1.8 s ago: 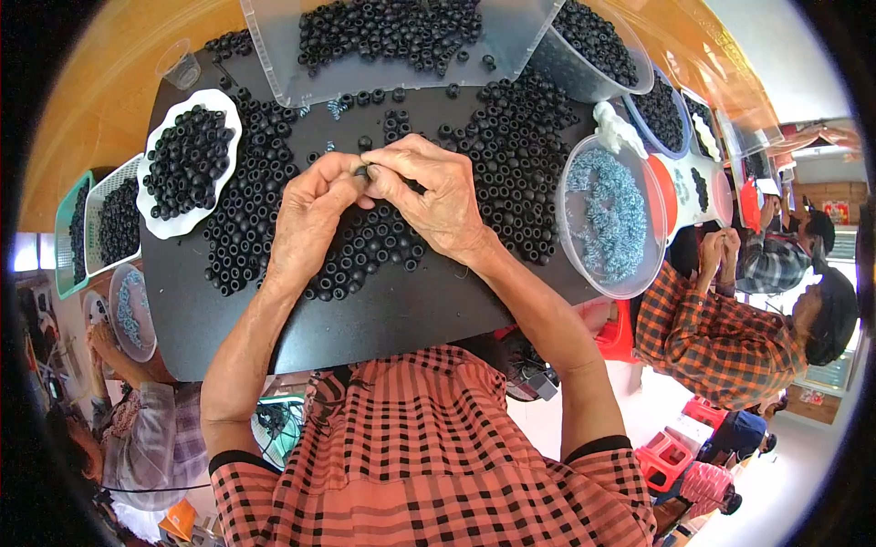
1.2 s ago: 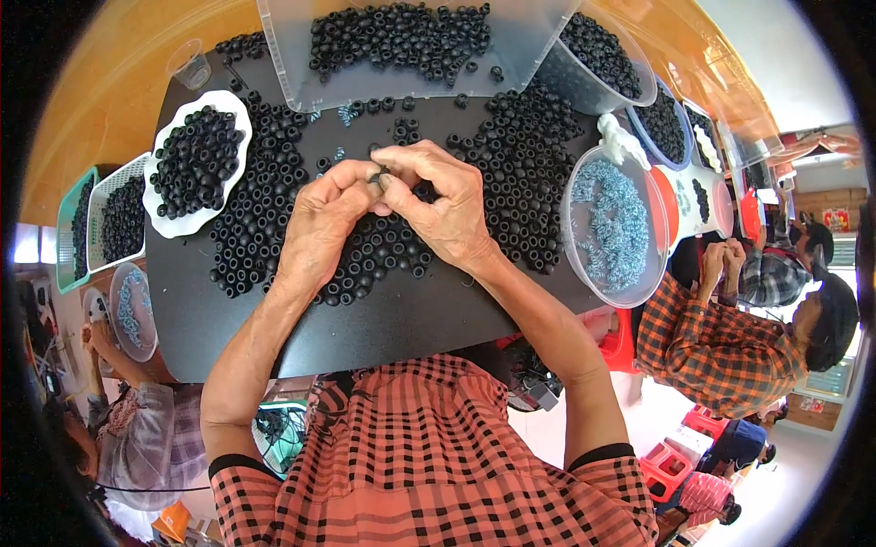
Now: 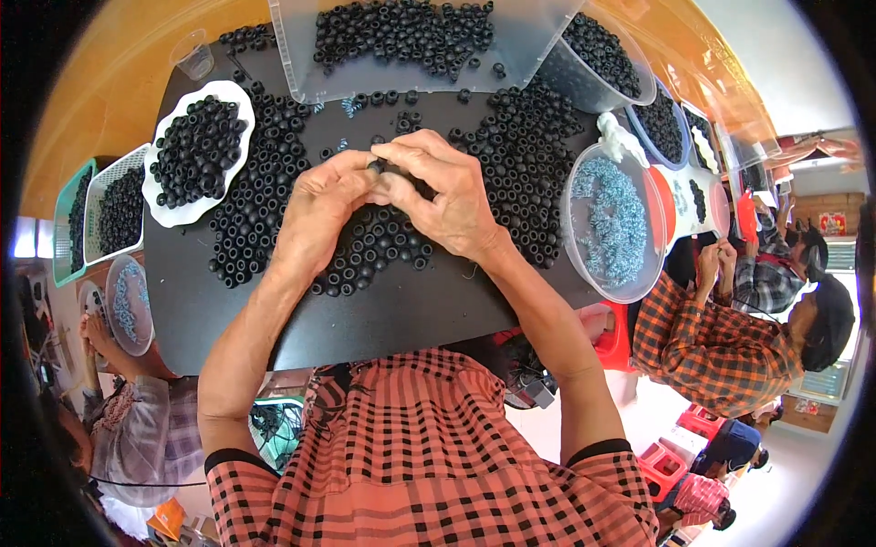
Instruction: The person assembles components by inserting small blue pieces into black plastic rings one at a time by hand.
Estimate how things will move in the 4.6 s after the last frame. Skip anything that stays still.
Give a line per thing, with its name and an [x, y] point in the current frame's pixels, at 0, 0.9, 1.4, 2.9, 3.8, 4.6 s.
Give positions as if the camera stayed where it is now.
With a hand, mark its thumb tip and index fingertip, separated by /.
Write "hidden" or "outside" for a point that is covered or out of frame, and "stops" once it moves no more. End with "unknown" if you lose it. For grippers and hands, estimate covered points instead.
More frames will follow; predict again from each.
left hand: [367, 173]/[386, 168] [382, 176]/[394, 171] [370, 180]/[390, 173] [367, 175]/[387, 182] [357, 171]/[364, 157] [366, 179]/[374, 165]
right hand: [390, 178]/[382, 150] [392, 178]/[384, 151] [391, 188]/[385, 155] [453, 106]/[462, 97] [386, 167]/[380, 157] [395, 171]/[391, 164]

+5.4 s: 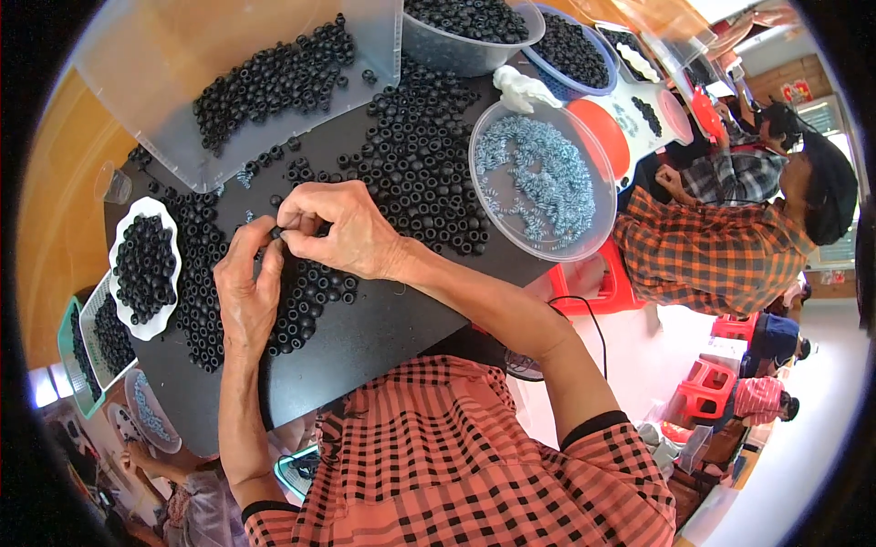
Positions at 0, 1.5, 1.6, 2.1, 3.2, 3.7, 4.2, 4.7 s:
black plastic ring: [276, 232] [286, 231] [285, 232] [261, 222] [284, 228] hidden hidden hidden
left hand: [273, 247]/[270, 225] [280, 243]/[279, 220] [281, 244]/[278, 224] [259, 234]/[259, 221] [281, 239]/[285, 226] [268, 226]/[264, 202] [274, 209]/[293, 196] [277, 211]/[296, 204]
right hand: [292, 238]/[291, 223] [297, 234]/[297, 220] [299, 235]/[298, 222] [332, 151]/[328, 139] [335, 178]/[326, 167] [315, 188]/[306, 171] [295, 210]/[289, 194] [296, 210]/[282, 199]

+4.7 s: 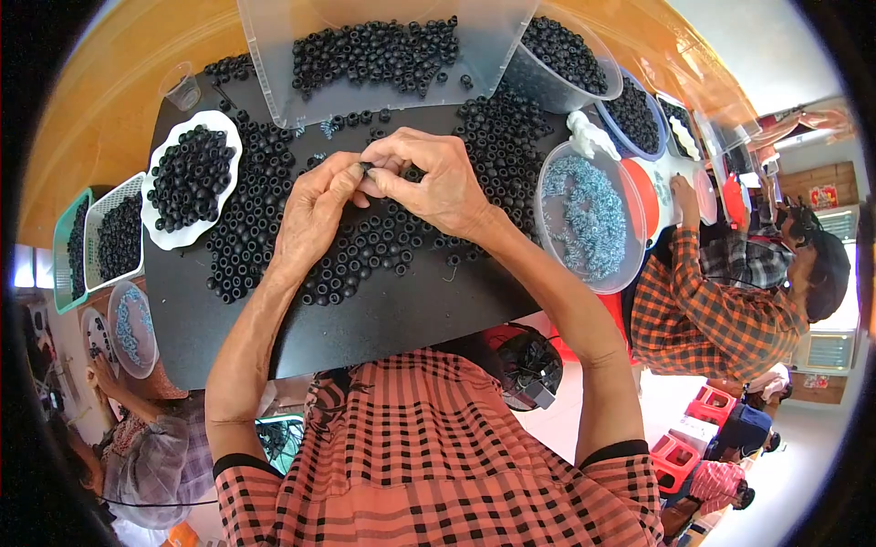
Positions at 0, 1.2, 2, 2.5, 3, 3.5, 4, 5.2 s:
left hand: [357, 168]/[374, 170] [355, 185]/[357, 167] [364, 194]/[370, 174] [377, 188]/[384, 173] [368, 192]/[373, 178] [368, 193]/[370, 181] [380, 188]/[385, 177] [360, 177]/[370, 174]
right hand: [379, 174]/[369, 159] [382, 151]/[382, 147] [511, 111]/[502, 106] [479, 118]/[468, 107] [482, 112]/[476, 104] [490, 111]/[483, 105] [468, 129]/[463, 112] [373, 183]/[381, 172]

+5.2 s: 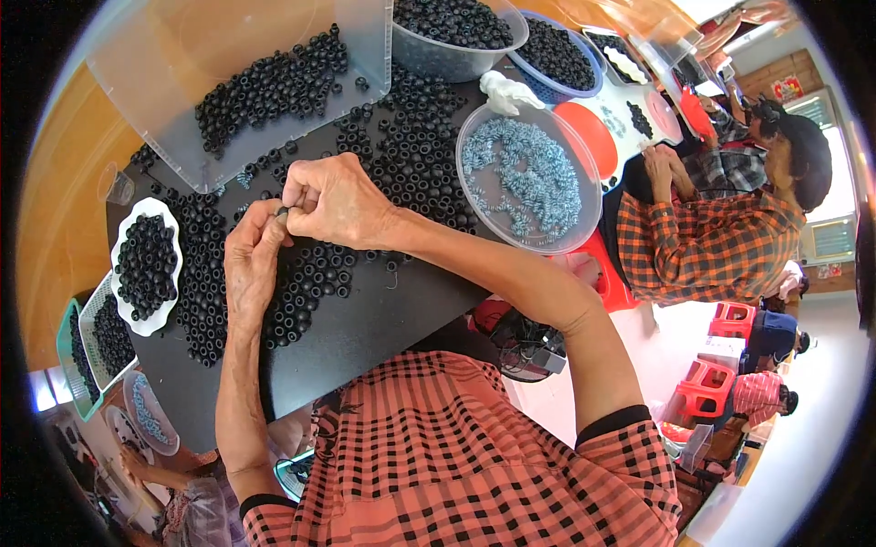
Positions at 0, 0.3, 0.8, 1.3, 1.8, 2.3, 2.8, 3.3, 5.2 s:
black plastic ring: [282, 212] [283, 213] [261, 202] [283, 212] [298, 221] [305, 219] [304, 226] [311, 224] hidden
left hand: [282, 216]/[292, 209] [284, 220]/[293, 209] [265, 216]/[263, 198] [280, 221]/[275, 201] [295, 220]/[310, 222] [303, 234]/[300, 206] [307, 238]/[304, 219] [309, 230]/[312, 218] [297, 234]/[311, 235]
right hand: [294, 218]/[299, 205] [295, 217]/[299, 205] [316, 206]/[316, 201] [293, 213]/[293, 203] [311, 223]/[313, 216] [316, 214]/[316, 211] [312, 224]/[318, 221] [321, 217]/[322, 217] [447, 84]/[442, 73]

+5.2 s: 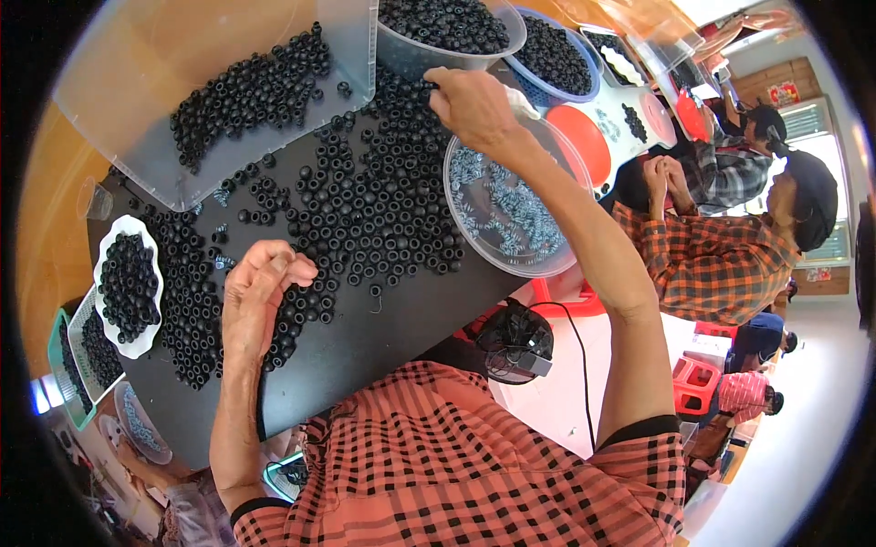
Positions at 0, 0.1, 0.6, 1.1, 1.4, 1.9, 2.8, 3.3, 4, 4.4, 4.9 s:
right hand: [435, 89]/[431, 76] [425, 95]/[420, 79] [423, 108]/[422, 94] [408, 69]/[406, 60] [365, 139]/[357, 128] [357, 137]/[353, 126] [386, 108]/[375, 104] [376, 114]/[367, 107] [366, 114]/[368, 105] [353, 113]/[345, 108] [324, 139]/[323, 134]

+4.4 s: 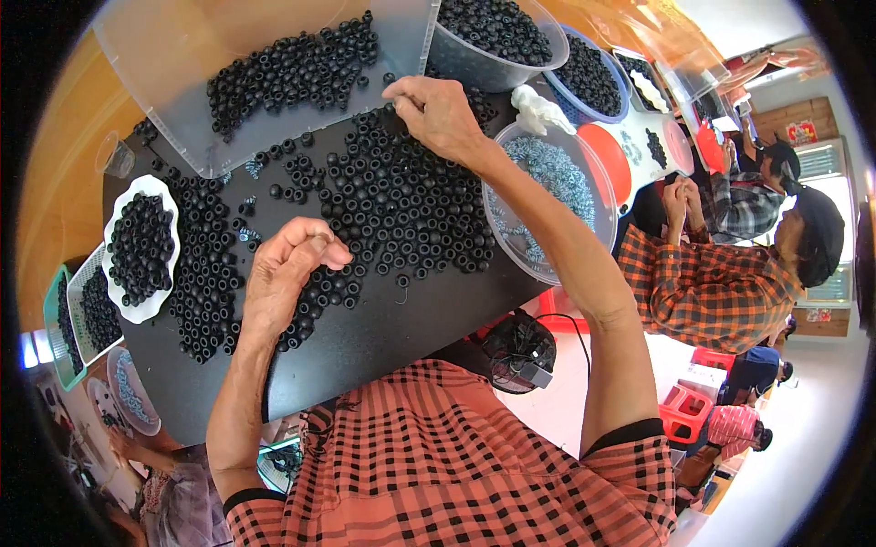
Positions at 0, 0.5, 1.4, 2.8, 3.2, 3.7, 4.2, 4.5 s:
left hand: [317, 238]/[333, 237] [319, 238]/[333, 240] [323, 232]/[337, 236] [219, 188]/[239, 179] [221, 192]/[243, 179] [220, 192]/[239, 179] [228, 210]/[243, 203] [244, 209]/[261, 205]
right hand: [396, 104]/[388, 98] [364, 126]/[363, 121] [411, 144]/[402, 134] [346, 192]/[340, 184] [331, 190]/[330, 180] [343, 195]/[344, 186] [318, 186]/[307, 171] [317, 184]/[302, 173]

